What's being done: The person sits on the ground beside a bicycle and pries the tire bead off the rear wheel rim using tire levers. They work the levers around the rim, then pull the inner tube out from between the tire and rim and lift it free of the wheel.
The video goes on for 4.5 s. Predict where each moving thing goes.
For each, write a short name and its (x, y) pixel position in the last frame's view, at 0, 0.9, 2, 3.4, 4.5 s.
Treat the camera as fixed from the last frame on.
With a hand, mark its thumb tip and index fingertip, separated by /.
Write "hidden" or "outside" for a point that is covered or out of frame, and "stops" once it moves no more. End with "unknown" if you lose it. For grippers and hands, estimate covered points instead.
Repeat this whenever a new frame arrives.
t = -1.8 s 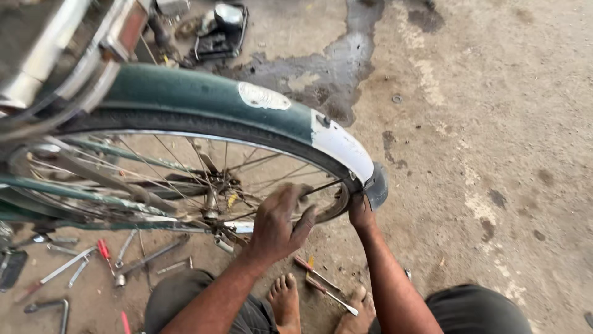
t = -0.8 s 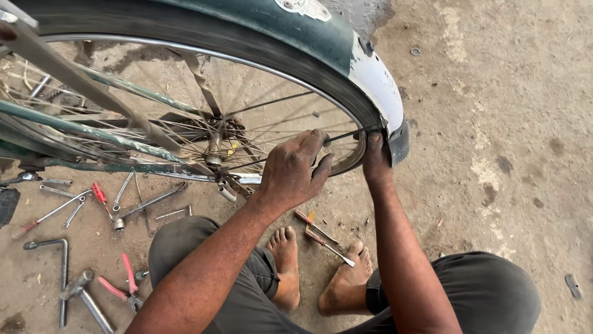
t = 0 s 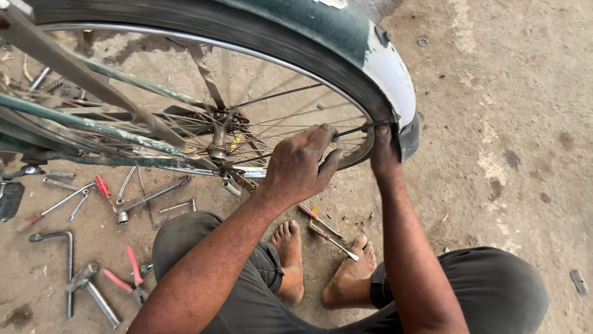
bicycle rear wheel: (209, 117) (207, 123) (210, 125) (220, 123) (218, 122)
left hand: (338, 153)/(333, 133) (338, 155)/(330, 136) (336, 163)/(328, 146) (337, 157)/(332, 136) (337, 161)/(331, 144)
right hand: (381, 125)/(375, 114) (385, 134)/(386, 118) (376, 133)/(369, 128) (384, 140)/(373, 130) (380, 139)/(365, 131)

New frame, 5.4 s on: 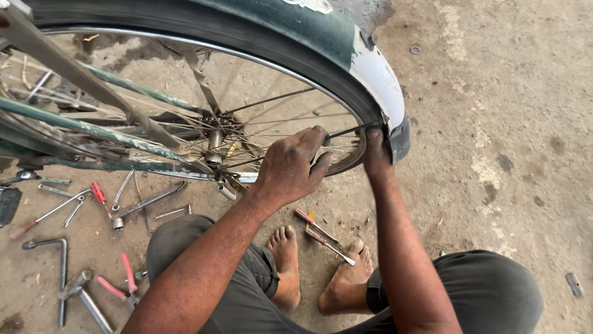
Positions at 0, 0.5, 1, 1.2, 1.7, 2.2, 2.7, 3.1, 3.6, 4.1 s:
right hand: (373, 135)/(377, 118) (373, 138)/(375, 125) (381, 138)/(370, 124) (371, 133)/(353, 136) (371, 134)/(367, 124) (372, 147)/(377, 129) (378, 138)/(367, 128) (372, 143)/(369, 131) (375, 134)/(361, 131) (376, 133)/(361, 131)

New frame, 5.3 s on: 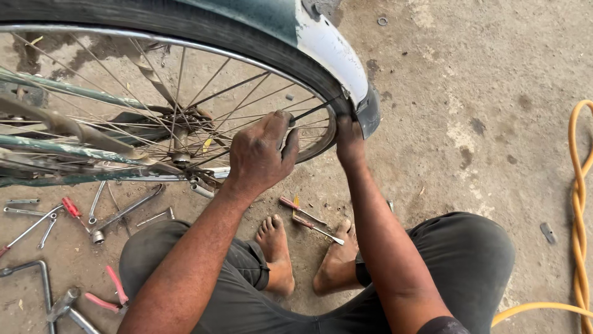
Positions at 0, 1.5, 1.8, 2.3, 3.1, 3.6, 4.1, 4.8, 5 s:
right hand: (342, 108)/(346, 88) (340, 108)/(347, 86) (345, 110)/(335, 99) (337, 114)/(345, 93) (339, 122)/(344, 96) (338, 120)/(341, 97) (332, 119)/(345, 97) (334, 116)/(336, 101) (330, 119)/(338, 101)

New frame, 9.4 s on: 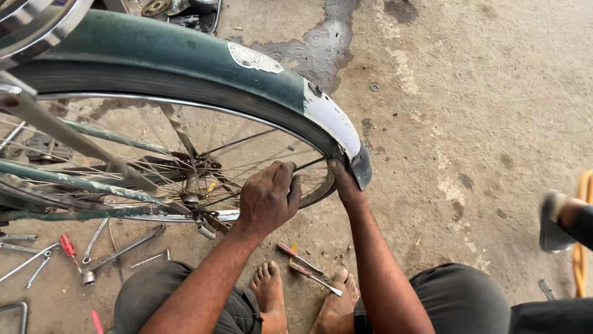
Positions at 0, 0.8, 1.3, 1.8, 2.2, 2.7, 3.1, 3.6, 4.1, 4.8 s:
bicycle rear wheel: (184, 165) (184, 166) (181, 166) (185, 169) (212, 170) (188, 160) (189, 161) (186, 162) (188, 161) (195, 163)
right hand: (328, 169)/(334, 149) (335, 168)/(348, 149) (333, 168)/(339, 149) (331, 168)/(342, 148) (333, 175)/(348, 150) (332, 169)/(341, 150) (331, 172)/(343, 150) (330, 164)/(345, 153) (333, 165)/(338, 150) (329, 169)/(338, 151)

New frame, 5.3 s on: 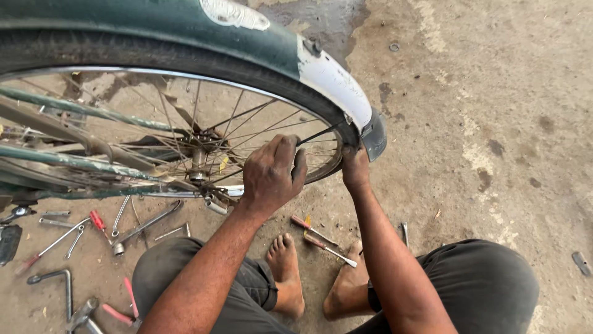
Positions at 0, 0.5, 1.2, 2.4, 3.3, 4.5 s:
bicycle rear wheel: (191, 141) (197, 140) (228, 153) (210, 148) (193, 149) (210, 133)
red-handled screwdriver (tire lever): (312, 230) (312, 230) (312, 230) (306, 208) (379, 185) (346, 141)
left hand: (301, 151)/(295, 142) (301, 152)/(294, 142) (298, 150)/(295, 130) (293, 140)/(283, 116) (328, 179)/(312, 151) (343, 140)/(325, 125)
right hand: (345, 143)/(346, 124) (344, 130)/(350, 114) (347, 140)/(341, 137) (304, 213)/(307, 210) (381, 185)/(377, 185) (345, 168)/(351, 164)

